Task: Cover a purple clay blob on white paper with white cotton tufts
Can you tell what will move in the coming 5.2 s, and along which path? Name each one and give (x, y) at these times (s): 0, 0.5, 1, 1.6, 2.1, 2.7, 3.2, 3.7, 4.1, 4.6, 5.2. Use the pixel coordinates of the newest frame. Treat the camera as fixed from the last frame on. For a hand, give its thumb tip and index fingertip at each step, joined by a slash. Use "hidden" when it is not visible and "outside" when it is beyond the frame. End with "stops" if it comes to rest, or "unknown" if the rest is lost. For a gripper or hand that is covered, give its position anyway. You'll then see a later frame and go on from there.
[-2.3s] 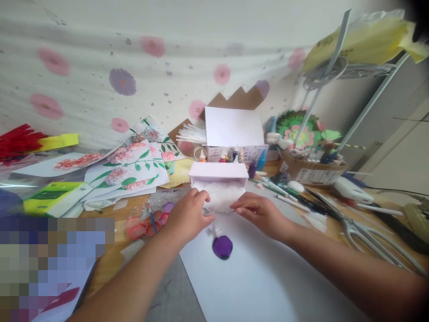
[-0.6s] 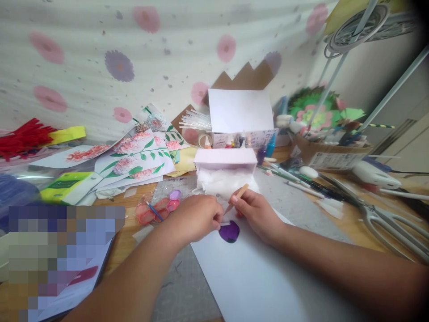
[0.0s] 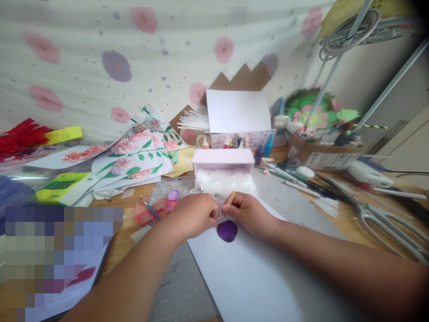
wooden-handled craft tool: (229, 202) (232, 197) (233, 198) (259, 181) (255, 185) (254, 197) (259, 196) (249, 204) (245, 204) (240, 204) (239, 202)
white cotton tuft: hidden hidden hidden hidden (242, 189) (241, 202) (243, 216) (238, 212) (235, 213) (231, 217) (226, 215)
left hand: (210, 221)/(212, 225) (214, 220)/(213, 220) (223, 220)/(215, 216) (217, 203)/(219, 201) (221, 198)/(224, 200) (234, 206)/(236, 208) (238, 218)/(237, 223) (231, 212)/(231, 217) (229, 212)/(229, 218) (224, 212)/(225, 219) (231, 226)/(228, 216)
right hand: (223, 206)/(228, 214) (225, 199)/(229, 207) (228, 197)/(234, 205) (259, 176)/(257, 184) (253, 184)/(252, 189) (252, 197)/(250, 206) (252, 196)/(256, 205) (246, 201)/(251, 211) (240, 203)/(243, 212) (234, 205)/(236, 215) (232, 207)/(233, 216)

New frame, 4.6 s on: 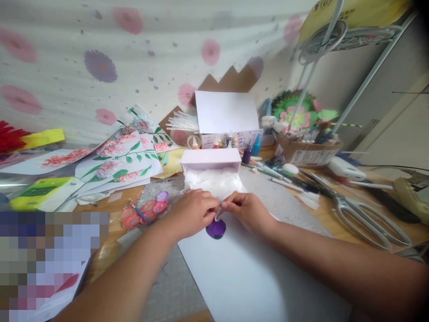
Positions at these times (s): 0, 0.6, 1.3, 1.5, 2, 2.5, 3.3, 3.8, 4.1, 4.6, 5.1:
wooden-handled craft tool: (227, 202) (227, 200) (230, 187) (232, 186) (248, 188) (248, 189) (234, 201) (228, 202) (226, 201) (228, 202) (240, 182)
white cotton tuft: hidden hidden (221, 189) (222, 191) (230, 206) (229, 210) (223, 210) (219, 214) (218, 215) (218, 214) hidden
left hand: (213, 210)/(214, 217) (219, 224)/(217, 214) (211, 211)/(214, 213) (210, 209)/(214, 213) (224, 206)/(224, 206) (213, 214)/(230, 202) (216, 213)/(220, 218) (214, 212)/(217, 218) (212, 212)/(216, 218) (214, 217)/(215, 217) (219, 214)/(215, 217)
right hand: (221, 203)/(224, 213) (220, 205)/(221, 214) (227, 182)/(227, 188) (228, 180)/(229, 187) (240, 187)/(240, 194) (239, 189)/(240, 195) (228, 202)/(231, 210) (222, 205)/(222, 212) (219, 207)/(219, 215) (220, 207)/(221, 213) (234, 179)/(234, 187)

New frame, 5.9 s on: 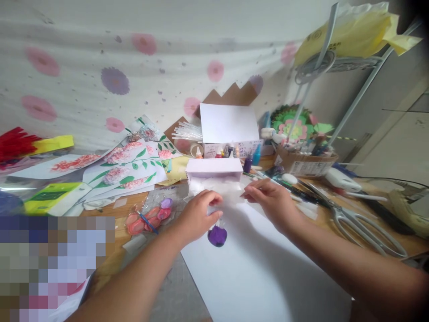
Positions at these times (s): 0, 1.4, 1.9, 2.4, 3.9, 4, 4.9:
wooden-handled craft tool: (249, 191) (243, 205) (239, 207) (233, 209) (252, 195) (249, 197) (236, 208)
white cotton tuft: (234, 198) (227, 221) (226, 226) (224, 221) hidden hidden hidden
white cotton tuft: hidden hidden hidden hidden (237, 210) (233, 214) (226, 226)
left hand: (220, 212)/(223, 204) (215, 222)/(225, 215) (219, 224)/(225, 227) (220, 222)/(221, 226) (226, 218)/(226, 195) (223, 222)/(232, 204) (219, 224)/(224, 227)
right hand: (245, 186)/(246, 195) (236, 203)/(238, 211) (229, 211)/(232, 218) (225, 215)/(227, 222) (246, 195)/(244, 202) (241, 199)/(242, 207) (228, 213)/(230, 222)

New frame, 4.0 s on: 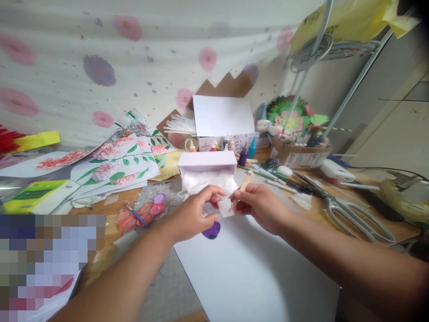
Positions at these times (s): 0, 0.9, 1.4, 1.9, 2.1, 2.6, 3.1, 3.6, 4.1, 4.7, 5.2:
wooden-handled craft tool: (241, 190) (229, 201) (226, 203) (254, 180) (247, 184) (240, 187) (233, 202) (226, 210) (229, 203) (247, 184) (243, 193)
white cotton tuft: (226, 207) (219, 220) (217, 217) (216, 218) (216, 218) hidden hidden hidden hidden hidden hidden
white cotton tuft: hidden hidden hidden hidden hidden (225, 196) (221, 218) (219, 221) (218, 220) (218, 220) hidden
left hand: (216, 216)/(225, 197) (212, 218)/(217, 221) (212, 215)/(215, 217) (210, 208)/(213, 211) (208, 204)/(211, 206) (213, 209)/(217, 204) (214, 219)/(218, 222) (214, 217)/(216, 220) (214, 217)/(216, 220) (209, 204)/(212, 206) (211, 202)/(217, 198)
right hand: (234, 192)/(235, 200) (221, 207)/(223, 216) (217, 211)/(220, 219) (247, 176)/(247, 184) (240, 181)/(240, 189) (232, 186)/(233, 193) (222, 207)/(227, 214) (222, 212)/(225, 221) (222, 205)/(226, 214) (240, 185)/(240, 192) (236, 199)/(233, 205)

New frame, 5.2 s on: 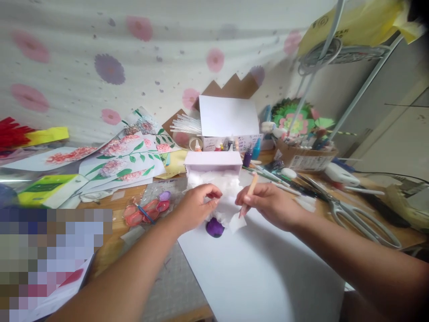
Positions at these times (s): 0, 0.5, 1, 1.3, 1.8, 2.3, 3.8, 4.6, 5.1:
wooden-handled craft tool: (249, 192) (236, 213) (236, 215) (231, 213) (231, 211) (243, 203) (250, 182) (240, 203) (233, 215)
white cotton tuft: (237, 223) (225, 226) (225, 224) (224, 223) (224, 222) (224, 222) (221, 218) hidden hidden
left hand: (217, 201)/(222, 197) (221, 222)/(222, 225) (221, 220)/(220, 222) (222, 222)/(221, 222) (220, 221)/(221, 220) (218, 220)/(220, 217) (223, 224)/(223, 217) (223, 202)/(224, 204) (216, 208)/(218, 211)
right hand: (242, 198)/(239, 204) (230, 220)/(233, 227) (229, 221)/(229, 227) (225, 216)/(229, 225) (222, 214)/(225, 223) (235, 206)/(237, 214) (245, 184)/(247, 192) (233, 209)/(234, 218) (225, 220)/(229, 228)

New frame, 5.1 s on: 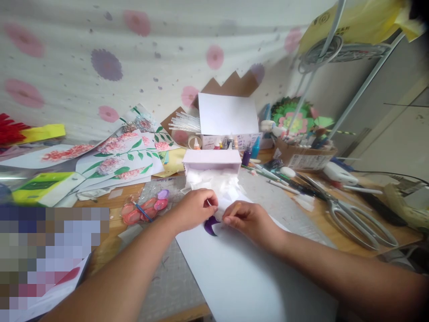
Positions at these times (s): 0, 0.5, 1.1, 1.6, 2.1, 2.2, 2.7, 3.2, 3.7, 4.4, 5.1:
wooden-handled craft tool: (232, 214) (229, 214) (231, 215) (235, 206) (253, 182) (248, 183) (247, 186) (232, 215) (229, 217) (233, 214) (237, 209)
white cotton tuft: (219, 225) (220, 225) (220, 224) (222, 220) (222, 217) (221, 216) (221, 222) hidden hidden hidden hidden
white cotton tuft: hidden hidden hidden hidden hidden hidden (234, 194) (220, 231) (219, 230) (221, 228) (221, 224)
left hand: (215, 207)/(217, 209) (214, 212)/(216, 212) (214, 212)/(216, 212) (221, 235)/(225, 214) (222, 222)/(224, 214) (223, 220)/(224, 211) (215, 201)/(216, 200) (215, 224)/(222, 213) (218, 230)/(217, 227) (216, 231)/(218, 227) (215, 231)/(216, 225)
right hand: (224, 218)/(228, 227) (222, 220)/(224, 228) (224, 220)/(227, 229) (228, 210)/(232, 217) (247, 181)/(247, 187) (243, 182)/(244, 189) (239, 184)/(241, 192) (221, 225)/(227, 234) (222, 223)/(224, 233) (225, 219)/(228, 227) (227, 217)/(230, 225)

